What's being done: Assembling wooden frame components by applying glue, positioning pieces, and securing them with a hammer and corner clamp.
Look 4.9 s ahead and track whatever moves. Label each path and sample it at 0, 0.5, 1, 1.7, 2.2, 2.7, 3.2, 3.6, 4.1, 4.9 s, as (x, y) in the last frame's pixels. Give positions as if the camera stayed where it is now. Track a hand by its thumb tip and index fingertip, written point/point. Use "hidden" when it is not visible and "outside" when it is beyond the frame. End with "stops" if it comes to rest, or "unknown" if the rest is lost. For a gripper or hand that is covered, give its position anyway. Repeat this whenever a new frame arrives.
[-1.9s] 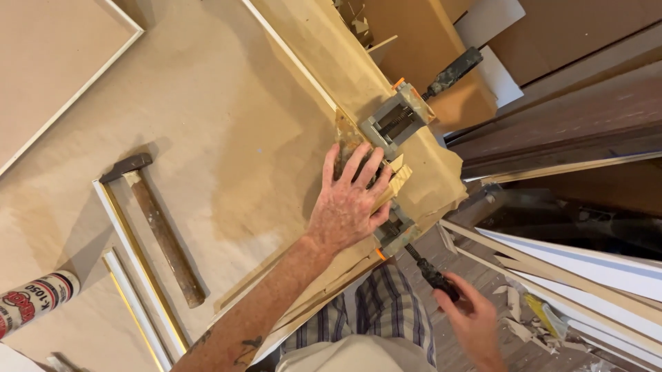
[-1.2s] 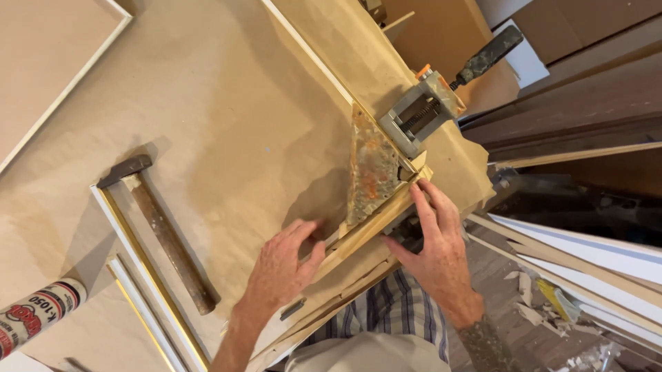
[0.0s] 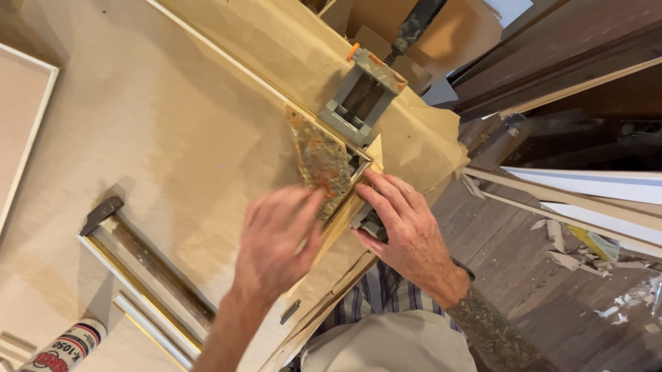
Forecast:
short gold-edged frame molding strip: (323, 229) (313, 244) (297, 254) (284, 259) (287, 255) (307, 248) (307, 251) (306, 249) (309, 250) (320, 251)
left hand: (321, 222)/(323, 195) (356, 199)/(366, 161) (354, 202)/(348, 174) (352, 204)/(352, 175) (352, 204)/(370, 164) (297, 261)/(305, 246) (297, 260)/(304, 247) (298, 260)/(304, 246) (298, 258)/(302, 244) (365, 195)/(375, 164)
right hand: (352, 230)/(360, 185) (353, 231)/(360, 185) (367, 159)/(370, 150) (368, 158)/(372, 150) (349, 210)/(359, 186) (351, 212)/(366, 183) (351, 213)/(366, 183) (350, 213)/(366, 184) (351, 213)/(368, 179) (357, 212)/(372, 176)

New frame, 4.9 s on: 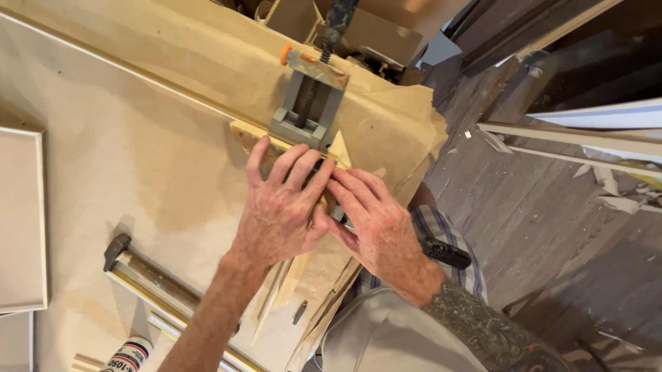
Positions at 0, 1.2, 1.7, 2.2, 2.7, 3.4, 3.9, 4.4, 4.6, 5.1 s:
short gold-edged frame molding strip: (284, 265) (292, 257) (284, 260) (286, 258) (285, 259) (285, 259) (279, 277) (272, 296) stops
gray screw clamp with black handle: (440, 250) (440, 250) (440, 250) (378, 228) (376, 230) (376, 225) (381, 221) (385, 227) (380, 225) (389, 223)
left hand: (322, 200)/(328, 165) (328, 204)/(331, 166) (317, 204)/(326, 167) (318, 207)/(324, 168) (317, 207)/(324, 169) (318, 205)/(328, 167) (310, 128)/(276, 91) (314, 130)/(278, 86) (315, 132)/(280, 87) (307, 128)/(281, 84)
right hand: (321, 216)/(328, 179) (322, 216)/(330, 181) (398, 265)/(409, 223) (441, 255)/(429, 240) (430, 259)/(422, 240) (419, 256)/(415, 235) (404, 245)/(433, 252) (410, 265)/(441, 268) (406, 263)/(439, 264) (353, 202)/(342, 133)

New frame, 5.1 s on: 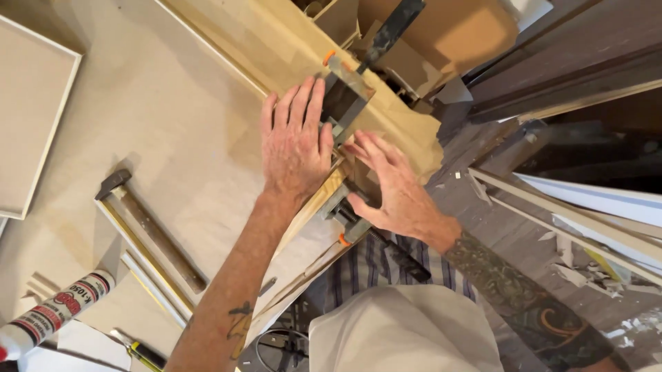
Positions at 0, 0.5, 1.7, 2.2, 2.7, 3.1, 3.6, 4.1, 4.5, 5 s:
small gray strip of brad nails: (268, 286) (268, 286) (268, 286) (268, 286) (268, 286) (268, 286) (268, 286) (272, 298) outside outside
left hand: (329, 126)/(320, 83) (330, 126)/(318, 83) (283, 215)/(304, 237) outside/(297, 367) outside outside (285, 331)/(278, 321) (277, 299)/(280, 285) outside/(303, 360) outside
right hand: (349, 200)/(357, 139) (354, 171)/(364, 133) (476, 276)/(443, 220) outside outside outside outside (369, 367)/(344, 345) outside outside

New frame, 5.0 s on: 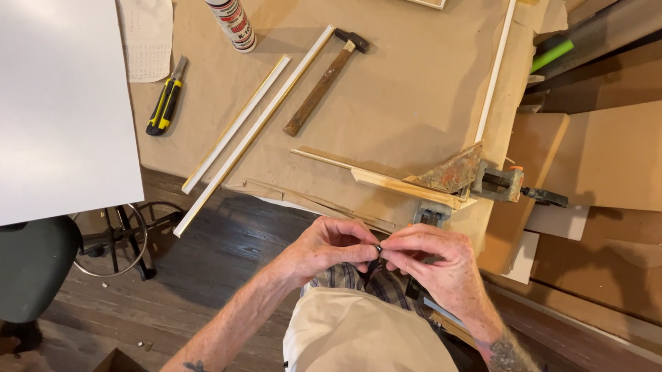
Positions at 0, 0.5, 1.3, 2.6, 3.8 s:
small gray strip of brad nails: (378, 249) (372, 272) (374, 275) (389, 283) (349, 195)
left hand: (373, 254)/(379, 249) (367, 278)/(371, 271) (369, 286)/(375, 281) (388, 292)/(390, 288) (370, 230)/(371, 224)
right hand: (383, 259)/(380, 248) (387, 276)/(383, 279) (380, 281)/(378, 283) (393, 298)/(391, 289) (390, 241)/(388, 237)

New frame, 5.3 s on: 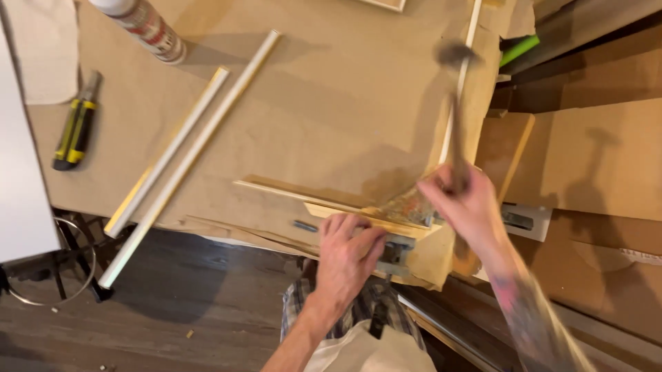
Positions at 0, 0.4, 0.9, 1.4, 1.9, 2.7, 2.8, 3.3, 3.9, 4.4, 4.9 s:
hammer with wooden handle: (456, 129) (470, 195) (449, 192) (447, 192) (449, 193) (450, 193) (451, 193) (453, 193) (497, 218) (465, 267) (471, 268)
left hand: (385, 236)/(383, 237) (427, 226)/(426, 233) (420, 224)/(423, 233) (424, 224)/(424, 231) (427, 224)/(423, 233) (427, 223)/(425, 232) (426, 223)/(425, 232) (426, 222)/(425, 233) (414, 225)/(423, 231) stops
right hand: (416, 185)/(438, 188) (446, 232)/(463, 235) (437, 225)/(452, 228) (436, 223)/(451, 228) (436, 222)/(450, 228) (435, 222)/(450, 229) (435, 222)/(450, 229) (437, 223)/(451, 228) (490, 262)/(480, 247) (481, 313)/(481, 277) (484, 313)/(485, 279)

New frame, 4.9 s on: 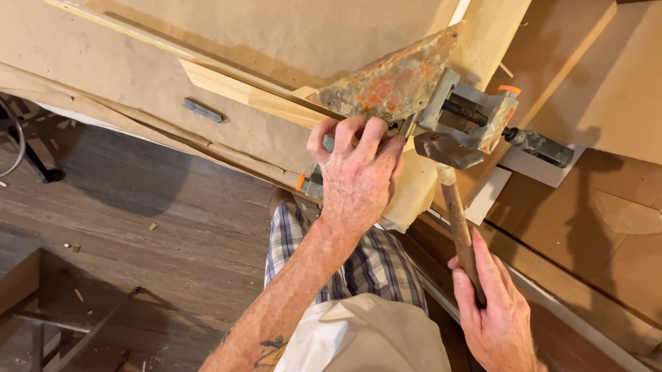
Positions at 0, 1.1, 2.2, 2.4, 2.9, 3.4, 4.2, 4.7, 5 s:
hammer with wooden handle: (457, 214) (453, 214) (625, 264) (539, 239) (443, 199) (497, 207) (465, 206) (488, 205) (457, 204)
left hand: (390, 137)/(393, 148) (376, 144)/(392, 147) (399, 158)/(412, 74) (400, 155)/(411, 70) (387, 157)/(405, 72) stops
right hand: (456, 276)/(473, 231) (453, 269)/(467, 227) (572, 369)/(567, 334) (518, 326)/(503, 301) (461, 271)/(458, 261) (483, 286)/(475, 269) (465, 277)/(465, 264) (476, 277)/(472, 259) (465, 276)/(464, 265)

